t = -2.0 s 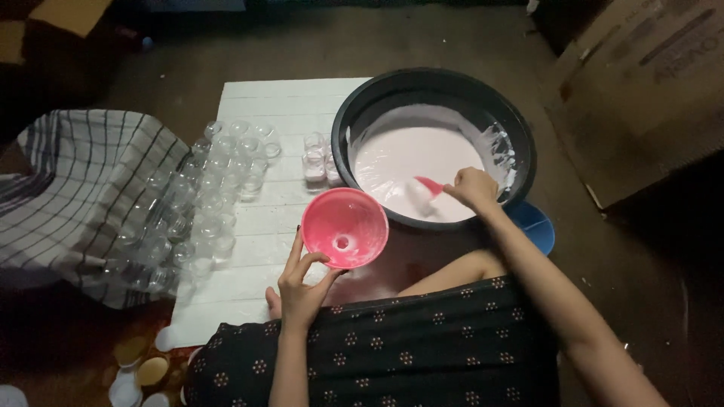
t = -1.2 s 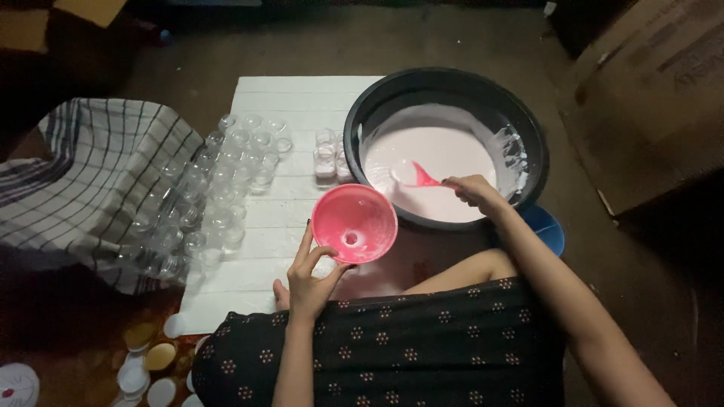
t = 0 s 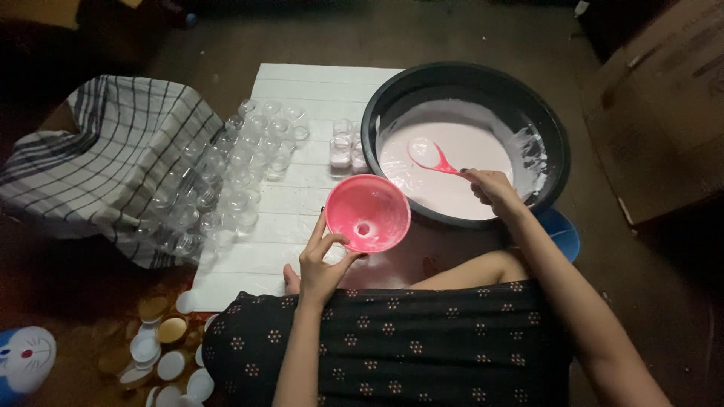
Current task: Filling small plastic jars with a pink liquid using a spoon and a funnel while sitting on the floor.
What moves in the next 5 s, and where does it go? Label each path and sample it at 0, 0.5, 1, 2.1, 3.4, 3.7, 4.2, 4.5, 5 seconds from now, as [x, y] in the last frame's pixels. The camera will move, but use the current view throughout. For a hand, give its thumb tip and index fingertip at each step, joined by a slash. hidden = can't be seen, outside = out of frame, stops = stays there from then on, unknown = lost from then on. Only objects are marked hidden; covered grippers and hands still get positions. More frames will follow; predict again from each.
pink plastic spoon: [441, 163] [442, 158] [395, 206] [391, 205] [390, 211] [385, 217] [384, 223] [388, 212] [384, 223]
right hand: [462, 171]/[472, 183] [466, 167]/[478, 180] [425, 214]/[445, 225] [419, 228]/[435, 238] [409, 227]/[415, 221] [407, 232]/[409, 229] [415, 237]/[416, 236] [416, 233]/[419, 227] [416, 251]/[417, 231]

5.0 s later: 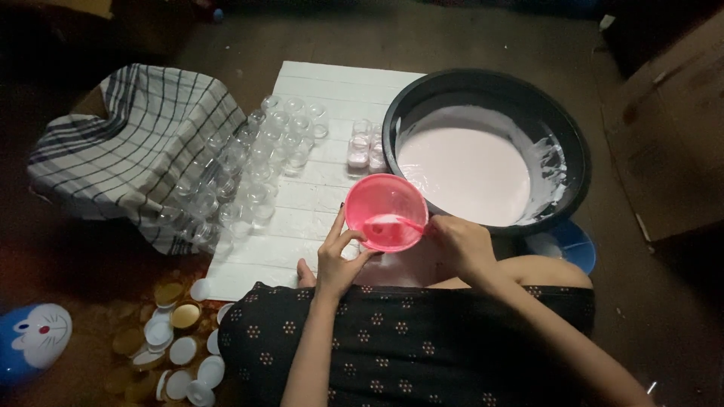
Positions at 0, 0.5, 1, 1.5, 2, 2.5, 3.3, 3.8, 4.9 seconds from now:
pink plastic spoon: [403, 225] [406, 211] [416, 200] [408, 206] [404, 226] [408, 219] [405, 228] [416, 203] [404, 220]
right hand: [433, 255]/[436, 235] [428, 230]/[433, 229] [438, 226]/[442, 220] [432, 228]/[436, 227] [426, 248]/[434, 242] [429, 242]/[434, 238] [422, 248]/[426, 241] [437, 238]/[440, 226] [428, 238]/[430, 234]

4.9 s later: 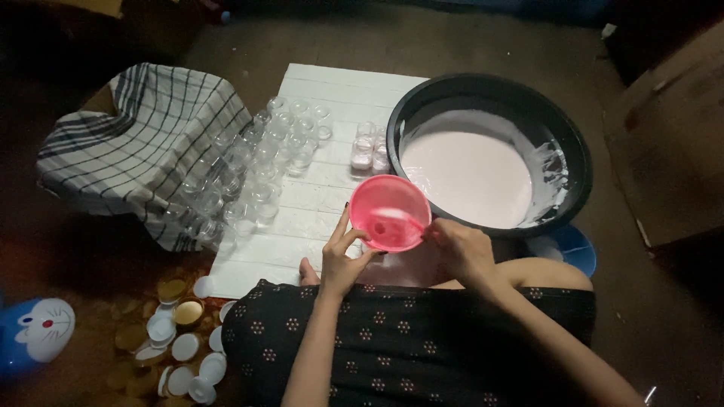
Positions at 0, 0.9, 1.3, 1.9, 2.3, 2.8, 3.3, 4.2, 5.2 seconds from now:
pink plastic spoon: [408, 220] [414, 205] [409, 213] [410, 216] [415, 210] [409, 217] [408, 218] [414, 202] [416, 214]
right hand: [432, 239]/[434, 235] [436, 229]/[438, 225] [434, 229]/[435, 225] [438, 236]/[442, 226] [438, 230]/[441, 225] [436, 226]/[436, 223] [443, 245]/[440, 220] [446, 232]/[440, 216] [456, 242]/[446, 228]

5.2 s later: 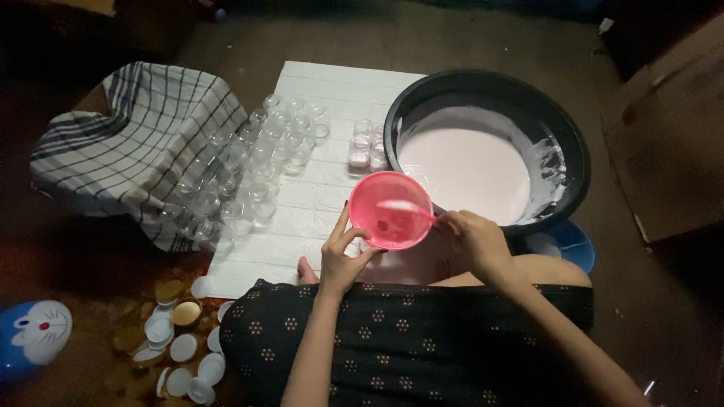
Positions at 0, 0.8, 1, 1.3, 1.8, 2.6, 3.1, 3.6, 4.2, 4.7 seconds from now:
pink plastic spoon: [413, 210] [415, 217] [421, 198] [422, 209] [419, 223] [425, 216] [424, 207] stops
right hand: [453, 238]/[443, 224] [453, 241]/[445, 227] [452, 232]/[445, 217] [453, 238]/[445, 223] [457, 248]/[454, 241] [464, 213]/[458, 211] [452, 192]/[448, 194] [456, 189]/[450, 186] stops

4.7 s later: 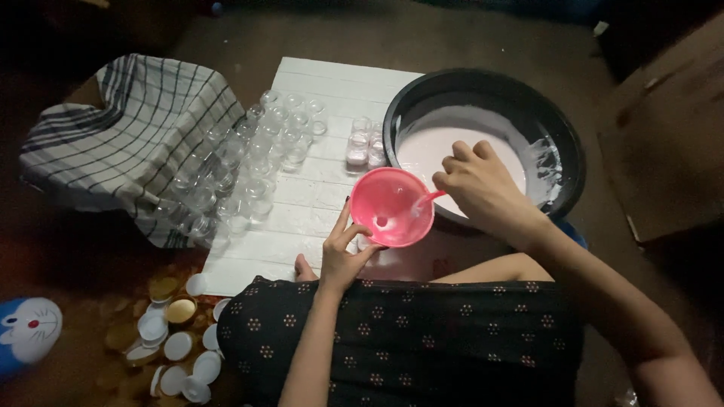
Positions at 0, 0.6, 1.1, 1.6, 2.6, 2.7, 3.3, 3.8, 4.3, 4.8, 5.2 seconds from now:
pink plastic spoon: [425, 202] [414, 205] [409, 220] [407, 228] [408, 222] [412, 226] [413, 218] [414, 206] stops
right hand: [456, 185]/[449, 184] [446, 211]/[449, 206] [440, 235]/[442, 229] [428, 240]/[440, 239] [427, 231]/[440, 231] [428, 231]/[444, 232] [443, 219]/[449, 218] [449, 209]/[447, 204] [449, 207]/[446, 202] [445, 211]/[440, 204] [451, 211]/[445, 204]

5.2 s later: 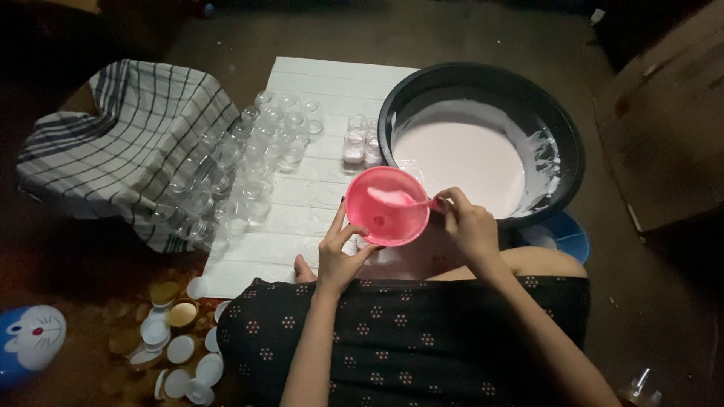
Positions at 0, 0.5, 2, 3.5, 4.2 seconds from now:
pink plastic spoon: [409, 203] [407, 211] [409, 208] [422, 205] [406, 224]
right hand: [445, 207]/[438, 200] [441, 216]/[434, 207] [447, 214]/[438, 206] [460, 226]/[443, 215] [442, 236]/[424, 227]

